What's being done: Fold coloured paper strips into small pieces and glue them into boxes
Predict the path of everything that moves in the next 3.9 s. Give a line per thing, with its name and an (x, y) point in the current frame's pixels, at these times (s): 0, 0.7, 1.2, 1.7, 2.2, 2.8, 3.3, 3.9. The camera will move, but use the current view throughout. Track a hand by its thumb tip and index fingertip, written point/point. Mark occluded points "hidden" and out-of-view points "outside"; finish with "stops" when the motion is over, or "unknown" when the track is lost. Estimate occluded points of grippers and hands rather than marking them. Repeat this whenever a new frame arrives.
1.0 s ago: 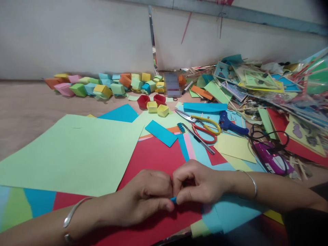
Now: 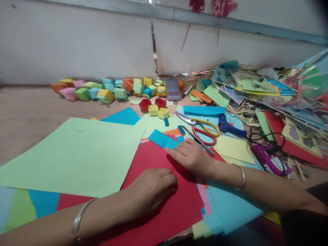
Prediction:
blue paper strip: hidden hidden (164, 152) (186, 198) (186, 190) (182, 197) (174, 180) (166, 161)
blue paper strip: (164, 141) (168, 159) (165, 164) (167, 145) (169, 147) stops
left hand: (171, 185)/(173, 192) (160, 165)/(163, 150) (160, 151)/(157, 156) (169, 191)/(170, 194) (171, 182)/(165, 188) (173, 192)/(167, 194) unknown
right hand: (175, 153)/(167, 152) (174, 155)/(171, 146) (177, 149)/(176, 151) (178, 152)/(173, 151) (169, 172)/(173, 172) stops

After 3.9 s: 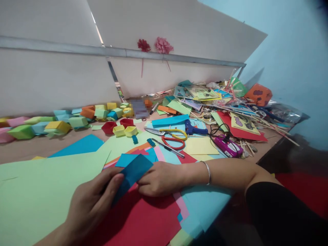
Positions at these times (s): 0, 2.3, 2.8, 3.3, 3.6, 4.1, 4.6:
blue paper strip: (131, 176) hidden (141, 188) (137, 185) (137, 183) (120, 165) (118, 171)
yellow paper strip: (203, 157) (203, 157) (203, 157) (203, 157) (192, 128) (171, 118) (136, 172)
right hand: (140, 188)/(145, 189) (184, 126)/(184, 129) unknown

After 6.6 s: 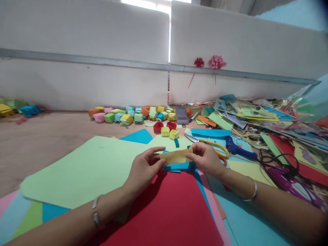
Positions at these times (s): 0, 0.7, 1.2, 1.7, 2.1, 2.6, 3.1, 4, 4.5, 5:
yellow paper strip: (176, 157) (178, 159) (176, 180) (175, 178) (177, 184) (172, 183) (170, 187) (176, 189) stops
left hand: (167, 159)/(166, 150) (165, 154)/(165, 159) (176, 170)/(175, 175) (175, 171)/(173, 181) (175, 177)/(171, 187) (159, 186)/(155, 194) (163, 180)/(161, 187) (157, 193)/(158, 204) (159, 191)/(159, 203) (159, 196)/(159, 208)
right hand: (187, 154)/(192, 156) (191, 149)/(193, 154) (184, 166)/(185, 171) (182, 168)/(181, 172) (185, 172)/(184, 177) (185, 174)/(184, 179) (183, 176)/(185, 182) (187, 172)/(191, 183) (187, 175)/(190, 185) (186, 179)/(192, 187)

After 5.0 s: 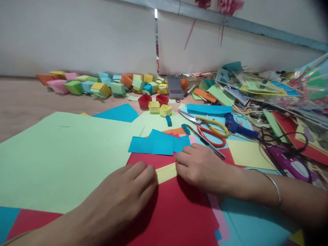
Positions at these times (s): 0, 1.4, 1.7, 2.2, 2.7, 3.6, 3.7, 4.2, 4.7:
yellow paper strip: (166, 173) (168, 171) (172, 171) (161, 175) (164, 177) (164, 164) (165, 168) (158, 183) (158, 180)
left hand: (145, 184)/(146, 196) (155, 179)/(154, 185) (165, 183)/(170, 168) (146, 190)/(135, 202) (148, 171)/(146, 180) (154, 163)/(159, 161) (154, 166)/(162, 164) (154, 186)/(174, 181) (156, 181)/(163, 180)
right hand: (179, 163)/(185, 171) (190, 175)/(192, 182) (189, 175)/(191, 181) (189, 175)/(192, 182) (188, 163)/(188, 172) (178, 163)/(176, 168) (175, 162)/(176, 171) (165, 172)/(169, 183) (162, 174)/(166, 185)

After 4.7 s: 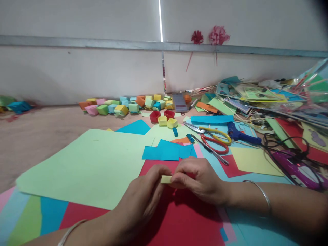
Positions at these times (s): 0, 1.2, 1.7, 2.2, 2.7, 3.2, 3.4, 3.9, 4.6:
yellow paper strip: (167, 180) (167, 186) (172, 183) (172, 176) (172, 177) (172, 176) (172, 183) (174, 168) (173, 174)
left hand: (166, 181)/(172, 181) (171, 183)/(172, 198) (168, 180)/(167, 197) (165, 174)/(167, 180) (165, 170)/(160, 185) (166, 171)/(162, 185) (166, 176)/(162, 189) (158, 165)/(158, 175) (158, 172)/(159, 178)
right hand: (171, 173)/(174, 184) (175, 186)/(167, 180) (174, 177)/(175, 185) (180, 169)/(180, 175) (178, 170)/(181, 177) (171, 175)/(175, 177) (176, 175)/(179, 183) (188, 159)/(192, 165) (186, 167)/(187, 172)

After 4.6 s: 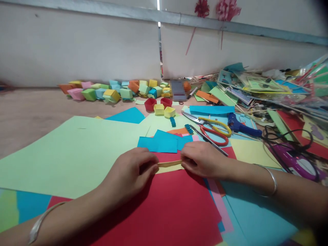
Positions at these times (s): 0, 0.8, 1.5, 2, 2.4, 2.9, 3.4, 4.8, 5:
yellow paper strip: (170, 166) (170, 167) (172, 167) (171, 168) (173, 167) (166, 170) (169, 168) (169, 180) (168, 178)
left hand: (153, 164)/(155, 170) (148, 173)/(147, 186) (146, 180)/(150, 188) (167, 191)/(164, 177) (163, 195)/(161, 180) (159, 194)/(150, 192) (164, 175)/(160, 166) (168, 169)/(163, 194) (168, 168)/(164, 180)
right hand: (183, 159)/(185, 164) (183, 162)/(191, 172) (192, 175)/(196, 180) (183, 180)/(178, 172) (204, 178)/(207, 189) (188, 181)/(184, 176) (184, 163)/(185, 170) (175, 181)/(166, 185) (176, 183)/(171, 186)

